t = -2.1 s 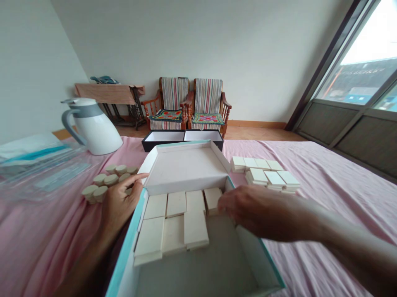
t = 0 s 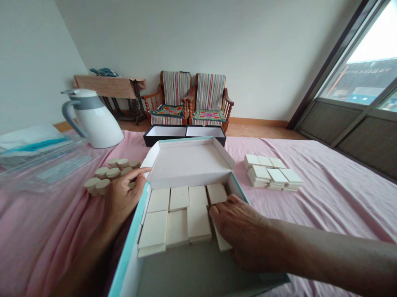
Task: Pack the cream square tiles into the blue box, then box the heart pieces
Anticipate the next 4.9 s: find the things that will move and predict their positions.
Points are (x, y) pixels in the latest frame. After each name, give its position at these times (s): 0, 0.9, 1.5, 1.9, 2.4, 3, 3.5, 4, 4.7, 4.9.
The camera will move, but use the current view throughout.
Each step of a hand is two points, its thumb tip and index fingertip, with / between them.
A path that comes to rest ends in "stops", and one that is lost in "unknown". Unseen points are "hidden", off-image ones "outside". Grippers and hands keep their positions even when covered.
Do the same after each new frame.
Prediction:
blue cardboard box: (189, 219) (189, 219) (191, 212) (191, 211) (240, 208) (221, 193) (213, 186) (207, 185) (217, 186) (217, 186)
stack of cream square tiles: (221, 232) (239, 189) stops
left hand: (144, 175)/(150, 170) (143, 176)/(149, 171) (144, 176)/(149, 169) (148, 172)/(150, 164) (192, 162)/(197, 155) (182, 152)/(189, 145) (180, 148)/(184, 143) (178, 148)/(181, 144) (167, 156)/(161, 144) (166, 158)/(161, 146)
right hand: (239, 250)/(219, 230) (260, 281)/(249, 282) (252, 209)/(250, 208) (251, 213)/(256, 226) unknown

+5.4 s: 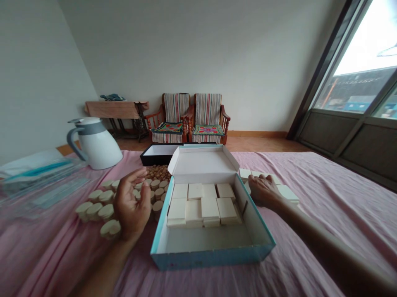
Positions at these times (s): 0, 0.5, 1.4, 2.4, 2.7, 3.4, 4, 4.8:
stack of cream square tiles: (251, 189) (253, 191) (212, 206) (182, 236) (179, 241) (177, 236) (199, 235) (191, 241)
left hand: (149, 182)/(145, 171) (148, 182)/(145, 171) (147, 183)/(146, 171) (138, 183)/(138, 172) (140, 184)/(140, 172) (141, 184)/(143, 175) (144, 184)/(145, 176) (147, 187)/(150, 179)
right hand: (246, 192)/(251, 186) (251, 195)/(250, 190) (212, 223)/(214, 207) (173, 262)/(170, 249) (172, 268)/(174, 253) (163, 255)/(173, 253) (203, 255)/(194, 235) (201, 259)/(183, 236)

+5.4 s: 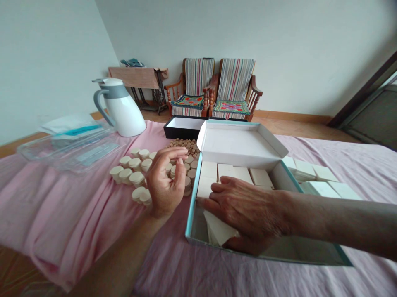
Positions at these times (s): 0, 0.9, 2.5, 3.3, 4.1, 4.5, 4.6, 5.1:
stack of cream square tiles: (220, 228) (222, 226) (221, 224) (204, 218) stops
left hand: (182, 161)/(186, 154) (183, 160)/(188, 155) (191, 166)/(195, 163) (194, 169)/(200, 167) (194, 169)/(200, 167) (190, 163)/(193, 159) (189, 163)/(192, 159) (188, 161)/(190, 158)
right hand: (229, 248)/(210, 214) (233, 247)/(219, 214) (252, 238)/(252, 247) (242, 238)/(229, 256) (223, 213)/(209, 215) (307, 164)/(288, 161) (318, 167)/(298, 163) (292, 175)/(280, 153)

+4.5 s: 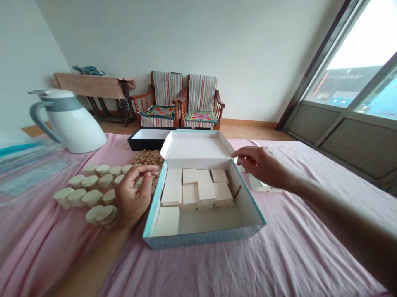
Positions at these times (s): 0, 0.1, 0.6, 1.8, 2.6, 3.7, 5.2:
stack of cream square tiles: (239, 162) (239, 162) (238, 162) (235, 159) (188, 212) (187, 221) (187, 221)
right hand: (241, 161)/(231, 160) (250, 162)/(240, 161) (244, 172)/(235, 154) (237, 171)/(237, 161) (192, 238)/(186, 207) (220, 211)/(216, 224) (249, 176)/(244, 163)

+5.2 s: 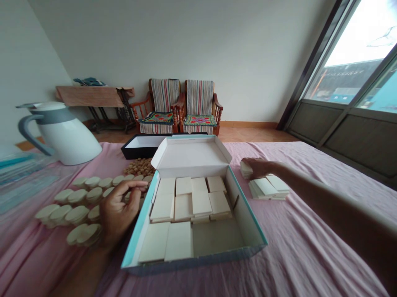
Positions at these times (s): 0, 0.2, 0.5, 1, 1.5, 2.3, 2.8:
stack of cream square tiles: (246, 169) (247, 166) (248, 151) (205, 227) (197, 238) stops
right hand: (250, 182)/(243, 168) (252, 174)/(246, 163) (248, 166)/(247, 153) (216, 251)/(209, 224) (214, 250)/(199, 218) (227, 221)/(229, 233) (226, 210)/(222, 222)

